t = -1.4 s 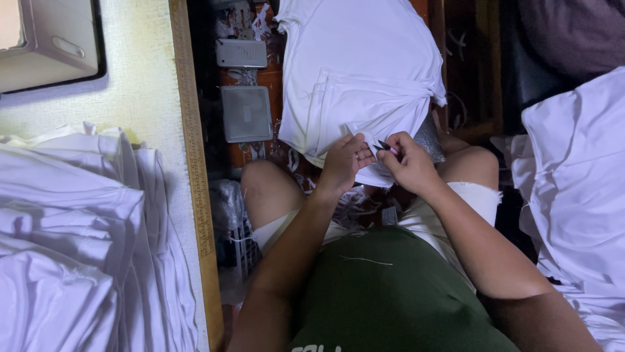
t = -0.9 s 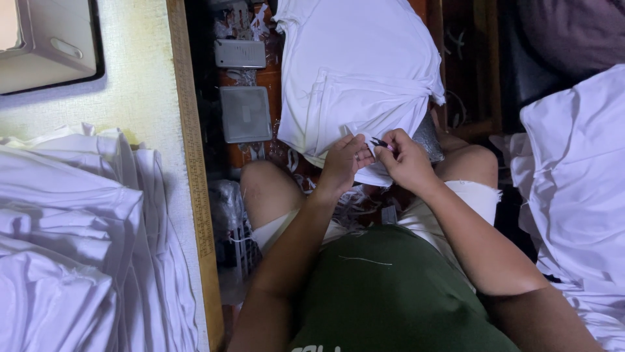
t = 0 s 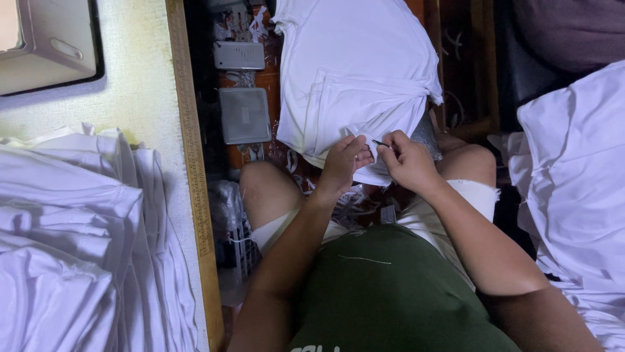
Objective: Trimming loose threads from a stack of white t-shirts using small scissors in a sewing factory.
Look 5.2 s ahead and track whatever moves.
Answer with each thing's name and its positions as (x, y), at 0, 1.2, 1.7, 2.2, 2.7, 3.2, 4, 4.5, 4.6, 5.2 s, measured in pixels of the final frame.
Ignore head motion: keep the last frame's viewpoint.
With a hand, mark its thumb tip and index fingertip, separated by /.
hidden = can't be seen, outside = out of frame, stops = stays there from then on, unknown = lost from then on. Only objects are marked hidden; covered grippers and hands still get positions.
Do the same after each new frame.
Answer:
small black thread snips: (384, 146) (389, 151) (391, 151) (385, 147) (380, 169) (376, 186) (407, 169) (396, 176) (409, 150) (401, 145)
right hand: (384, 150)/(388, 147) (385, 161)/(392, 145) (387, 160)/(394, 145) (382, 155)/(388, 143) (378, 175)/(381, 158) (379, 199)/(373, 192) (396, 171)/(402, 174) (392, 181)/(398, 186) (393, 154)/(395, 155) (386, 153)/(382, 155)

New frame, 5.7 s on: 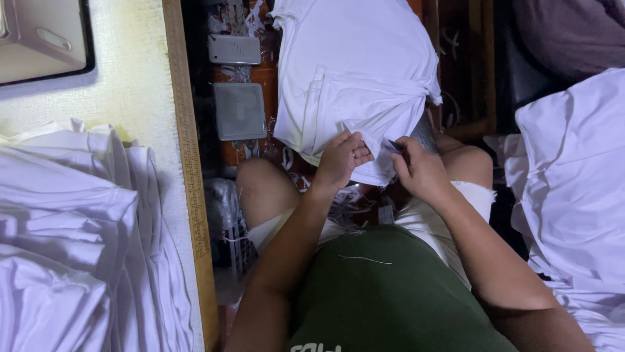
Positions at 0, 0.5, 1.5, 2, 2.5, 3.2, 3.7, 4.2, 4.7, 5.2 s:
small black thread snips: (396, 150) (387, 151) (390, 145) (392, 136) (397, 138) (401, 162) (401, 157) (410, 138) (411, 140) (407, 144)
left hand: (361, 131)/(357, 143) (362, 133)/(358, 142) (379, 151)/(382, 145) (367, 148)/(370, 143) (381, 151)/(374, 143) (378, 145)/(382, 147) (378, 148)/(383, 148) (378, 157)/(368, 175) (379, 152)/(381, 156) (388, 170)/(381, 157)
right hand: (392, 156)/(397, 142) (384, 158)/(387, 142) (377, 146)/(381, 142) (383, 138)/(384, 146) (386, 141)/(389, 146) (402, 146)/(393, 161) (400, 145)/(395, 160) (395, 141)/(396, 144) (397, 145)/(397, 148) (395, 147)/(395, 153)

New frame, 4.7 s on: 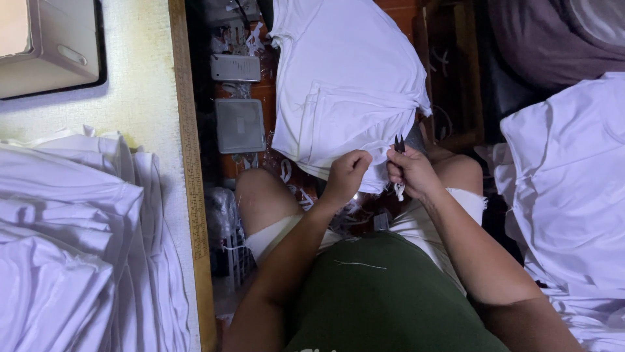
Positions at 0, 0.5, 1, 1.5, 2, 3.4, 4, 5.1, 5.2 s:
small black thread snips: (399, 147) (396, 150) (359, 171) (396, 174) (384, 173) (385, 141) (403, 148) (387, 151) (386, 150)
left hand: (369, 158)/(371, 162) (379, 175)/(372, 163) (330, 122)/(334, 125) (372, 234)/(366, 239) (368, 181)/(353, 174) (385, 172)/(376, 178) (366, 140)/(363, 148) stops
right hand: (387, 151)/(387, 154) (385, 153)/(385, 159) (360, 179)/(357, 167) (385, 178)/(386, 179) (377, 181)/(376, 171) (376, 143)/(377, 145) (393, 147)/(390, 147) (385, 160)/(388, 146) (384, 159)/(386, 145)

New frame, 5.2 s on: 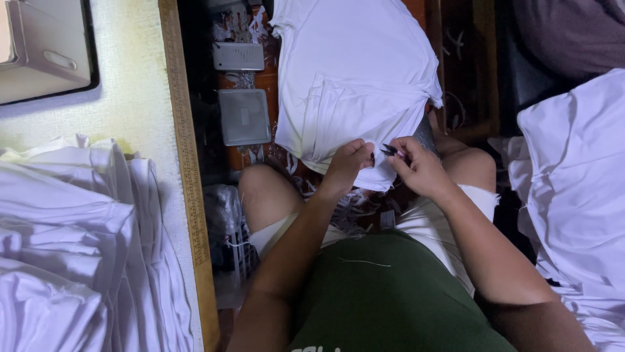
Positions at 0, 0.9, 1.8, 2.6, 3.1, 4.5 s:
small black thread snips: (393, 152) (388, 150) (400, 151) (387, 155) (391, 179) (383, 183)
right hand: (390, 161)/(393, 146) (389, 157)/(390, 148) (397, 156)/(399, 146) (385, 162)/(387, 147) (386, 191)/(388, 172) (384, 190)/(385, 174)

